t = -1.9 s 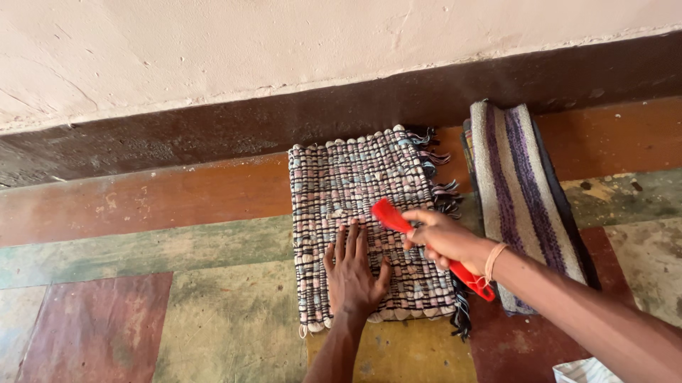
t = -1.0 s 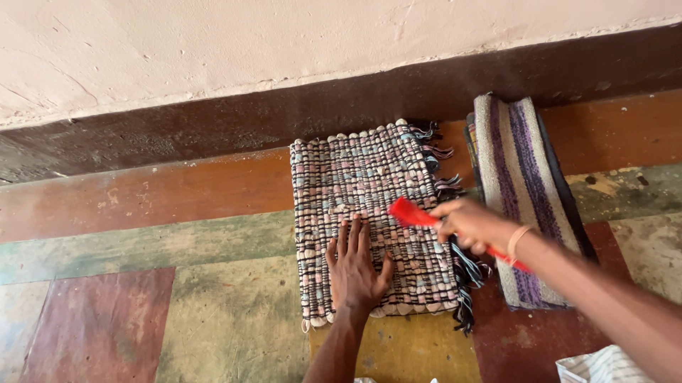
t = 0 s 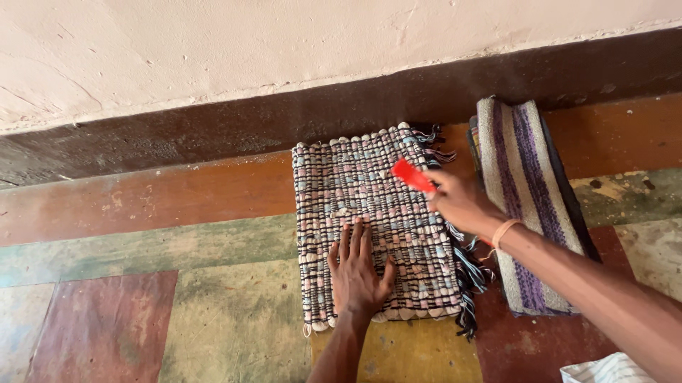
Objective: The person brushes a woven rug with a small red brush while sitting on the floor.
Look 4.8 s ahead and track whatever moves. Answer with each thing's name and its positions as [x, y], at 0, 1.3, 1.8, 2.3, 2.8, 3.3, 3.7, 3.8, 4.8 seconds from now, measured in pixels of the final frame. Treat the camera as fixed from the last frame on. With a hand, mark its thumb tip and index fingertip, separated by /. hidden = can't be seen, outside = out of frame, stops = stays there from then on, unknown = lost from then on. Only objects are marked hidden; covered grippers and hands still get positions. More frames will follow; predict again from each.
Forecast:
small red brush: [428, 187] [447, 167] [414, 184] [388, 184] [415, 156] [427, 153] [411, 162] [425, 152] [393, 193]
right hand: [437, 197]/[427, 175] [451, 179]/[446, 155] [416, 201]/[403, 171] [390, 196]/[382, 170] [418, 168]/[412, 146] [429, 166]/[424, 142] [415, 172]/[401, 151] [423, 162]/[414, 141] [396, 195]/[381, 177]

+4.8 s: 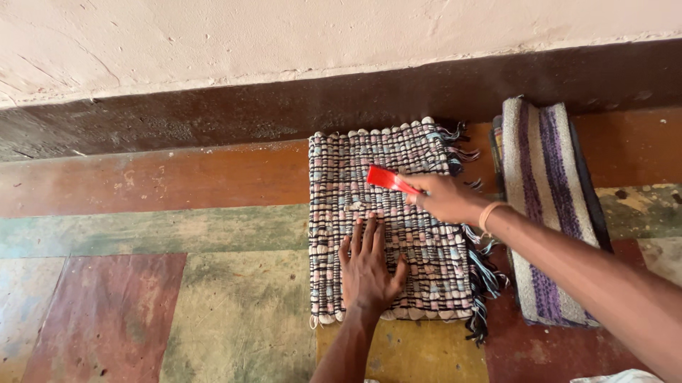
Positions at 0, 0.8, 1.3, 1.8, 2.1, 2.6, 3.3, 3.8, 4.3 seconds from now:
small red brush: [410, 190] [417, 223] [429, 222] [431, 228] [436, 204] [439, 202] [441, 225] [445, 212] [443, 199]
right hand: [413, 193]/[399, 174] [424, 225]/[409, 210] [443, 225]/[422, 211] [443, 228]/[424, 216] [442, 216]/[428, 201] [444, 217]/[430, 200] [449, 229]/[444, 228] [460, 218]/[442, 208] [453, 212]/[437, 200]

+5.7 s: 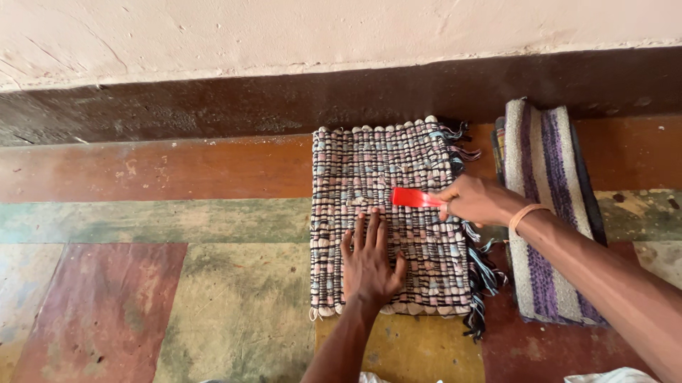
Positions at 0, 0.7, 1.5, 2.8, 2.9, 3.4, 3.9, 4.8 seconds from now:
small red brush: [435, 201] [479, 194] [445, 185] [430, 204] [445, 179] [430, 231] [425, 216] [422, 238]
multicolored woven rug with fringe: [388, 215] [422, 217] stops
left hand: [400, 253]/[379, 218] [437, 257]/[422, 217] [390, 239]/[378, 215] [378, 245]/[364, 225] stops
right hand: [454, 209]/[434, 202] [502, 197]/[475, 194] [449, 197]/[439, 196] [437, 212]/[426, 200] [449, 196]/[438, 180] [439, 239]/[433, 229] [433, 231]/[425, 220] [433, 245]/[417, 233]

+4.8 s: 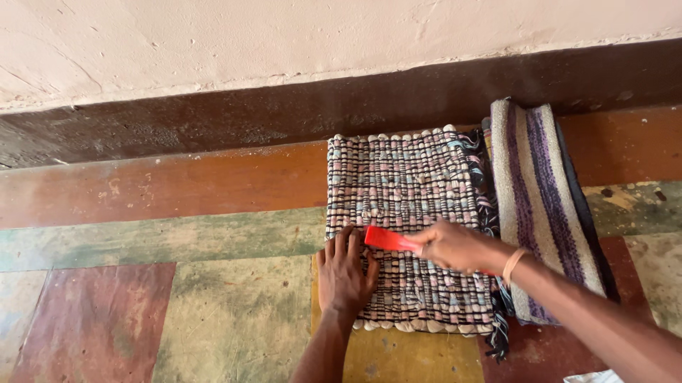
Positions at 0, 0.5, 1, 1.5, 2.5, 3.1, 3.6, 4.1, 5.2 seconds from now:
small red brush: [412, 246] [421, 227] [437, 199] [420, 209] [399, 232] [391, 214] [397, 188] [380, 232] [391, 185]
left hand: [369, 253]/[355, 233] [371, 254]/[355, 233] [371, 252]/[356, 231] [370, 252]/[355, 231] [370, 254]/[355, 233] [367, 252]/[340, 221] [367, 251]/[335, 219] [368, 252]/[328, 218] [367, 249]/[337, 219]
right hand: [424, 253]/[408, 241] [431, 234]/[420, 224] [448, 210]/[434, 196] [431, 222]/[416, 208] [409, 240]/[396, 229] [400, 225]/[389, 213] [403, 203]/[395, 188] [391, 235]/[383, 231] [398, 197]/[392, 175]

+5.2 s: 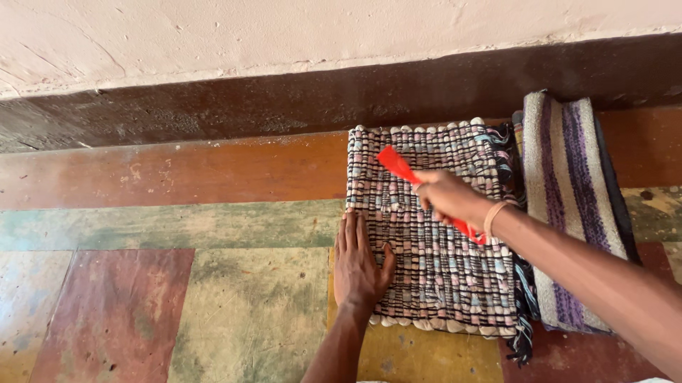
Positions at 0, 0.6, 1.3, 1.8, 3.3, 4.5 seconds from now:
small red brush: [415, 180] [411, 162] [392, 163] [410, 162] [443, 204] [447, 195]
right hand: [421, 193]/[415, 169] [415, 177]/[410, 159] [397, 174]/[392, 161] [411, 179]/[405, 165] [450, 219]/[439, 195] [456, 208]/[450, 190]

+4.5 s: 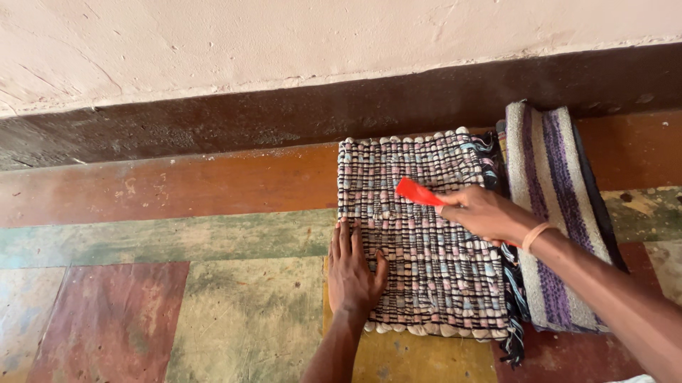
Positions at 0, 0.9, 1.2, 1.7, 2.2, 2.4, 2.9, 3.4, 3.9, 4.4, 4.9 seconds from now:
small red brush: [437, 202] [436, 195] [435, 218] [433, 214] [438, 204] [434, 240] [430, 211] [437, 198] [428, 203] [432, 232] [427, 199]
right hand: [445, 214]/[439, 197] [441, 211]/[432, 203] [453, 226]/[436, 217] [440, 221]/[438, 217] [447, 213]/[439, 204] [444, 243]/[432, 237] [437, 222]/[427, 211] [441, 207]/[432, 194] [436, 213]/[426, 203] [447, 230]/[433, 225] [438, 213]/[429, 196]

